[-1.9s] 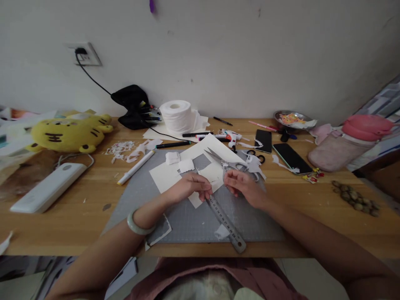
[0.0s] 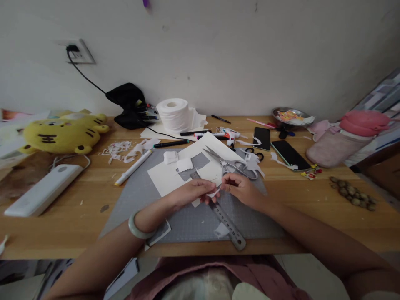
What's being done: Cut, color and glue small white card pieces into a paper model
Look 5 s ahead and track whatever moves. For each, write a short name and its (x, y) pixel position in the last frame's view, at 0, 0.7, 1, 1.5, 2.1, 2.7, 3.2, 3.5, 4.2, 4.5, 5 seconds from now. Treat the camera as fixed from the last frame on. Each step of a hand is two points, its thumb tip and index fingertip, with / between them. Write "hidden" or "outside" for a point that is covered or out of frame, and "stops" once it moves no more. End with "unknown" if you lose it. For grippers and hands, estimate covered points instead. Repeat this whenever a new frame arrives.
left hand: (219, 187)/(216, 199) (218, 188)/(216, 191) (219, 188)/(217, 190) (215, 188)/(219, 188) (214, 191)/(218, 191) (214, 192)/(218, 195) (215, 192)/(218, 195) (215, 192)/(218, 195) (216, 198)/(218, 196) (215, 191)/(216, 192) (217, 193)/(217, 194)
right hand: (218, 186)/(222, 190) (220, 188)/(220, 190) (216, 188)/(218, 190) (217, 191)/(219, 190) stops

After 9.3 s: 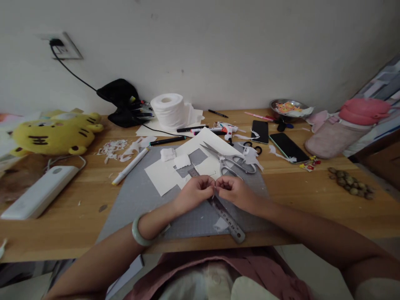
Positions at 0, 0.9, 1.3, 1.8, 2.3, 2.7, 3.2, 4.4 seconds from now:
right hand: (215, 190)/(218, 192) (217, 189)/(219, 189) (218, 188)/(218, 189) (219, 187)/(219, 187) (219, 188)/(218, 188) (219, 186)/(217, 187) (219, 187)/(221, 190) (222, 184)/(224, 187)

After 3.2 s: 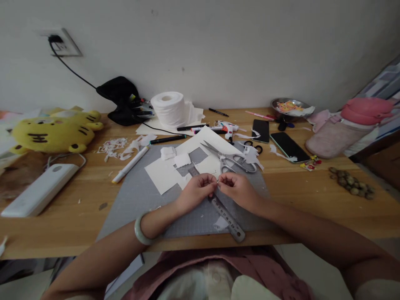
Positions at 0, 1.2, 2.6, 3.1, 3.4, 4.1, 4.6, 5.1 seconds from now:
right hand: (219, 186)/(221, 189) (222, 184)/(224, 186) (222, 186)/(223, 187) (223, 187)/(223, 187) (222, 185)/(222, 185) (220, 174)/(221, 180) (219, 184)/(220, 184) (221, 184)/(223, 186)

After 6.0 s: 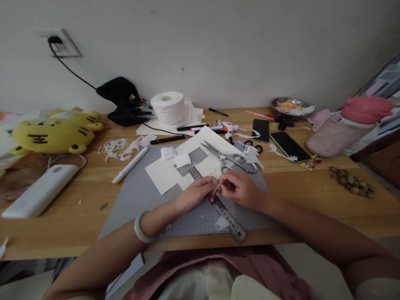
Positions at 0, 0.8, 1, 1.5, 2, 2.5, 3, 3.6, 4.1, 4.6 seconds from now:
thin twisted white tissue strip: (217, 187) (214, 181) (214, 182) (214, 185) (219, 174) (214, 190) (212, 192) (213, 185) (215, 183) (216, 176)
small white card square with frilly edge: (182, 160) (182, 160) (182, 160) (182, 160) (182, 160) (182, 160) (182, 160) (192, 153) (196, 152) (196, 152)
left hand: (221, 182)/(218, 192) (221, 180)/(215, 192) (219, 179)/(213, 193) (187, 171)/(184, 172) (182, 174)/(180, 177) (217, 194)/(214, 193) (173, 169)/(166, 169) (188, 159)/(184, 163) (219, 186)/(211, 188) (216, 178)/(209, 181)
right hand: (222, 186)/(221, 189) (215, 183)/(218, 185) (215, 184)/(216, 187) (218, 186)/(217, 188) (222, 179)/(216, 177) (214, 190)/(217, 194) (212, 192)/(215, 194) (216, 181)/(216, 186) (215, 183)/(217, 187) (221, 165)/(220, 175)

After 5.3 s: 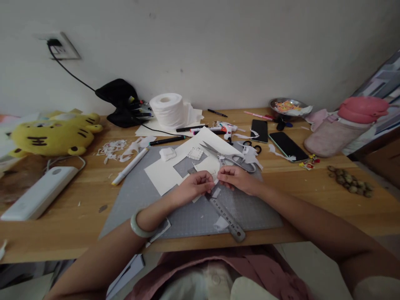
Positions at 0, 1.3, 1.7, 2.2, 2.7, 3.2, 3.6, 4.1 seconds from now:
left hand: (218, 184)/(211, 186) (217, 192)/(207, 196) (209, 175)/(211, 169) (219, 186)/(213, 191) (217, 180)/(212, 184) (216, 181)/(215, 184) (217, 186)/(211, 191) (215, 180)/(213, 182)

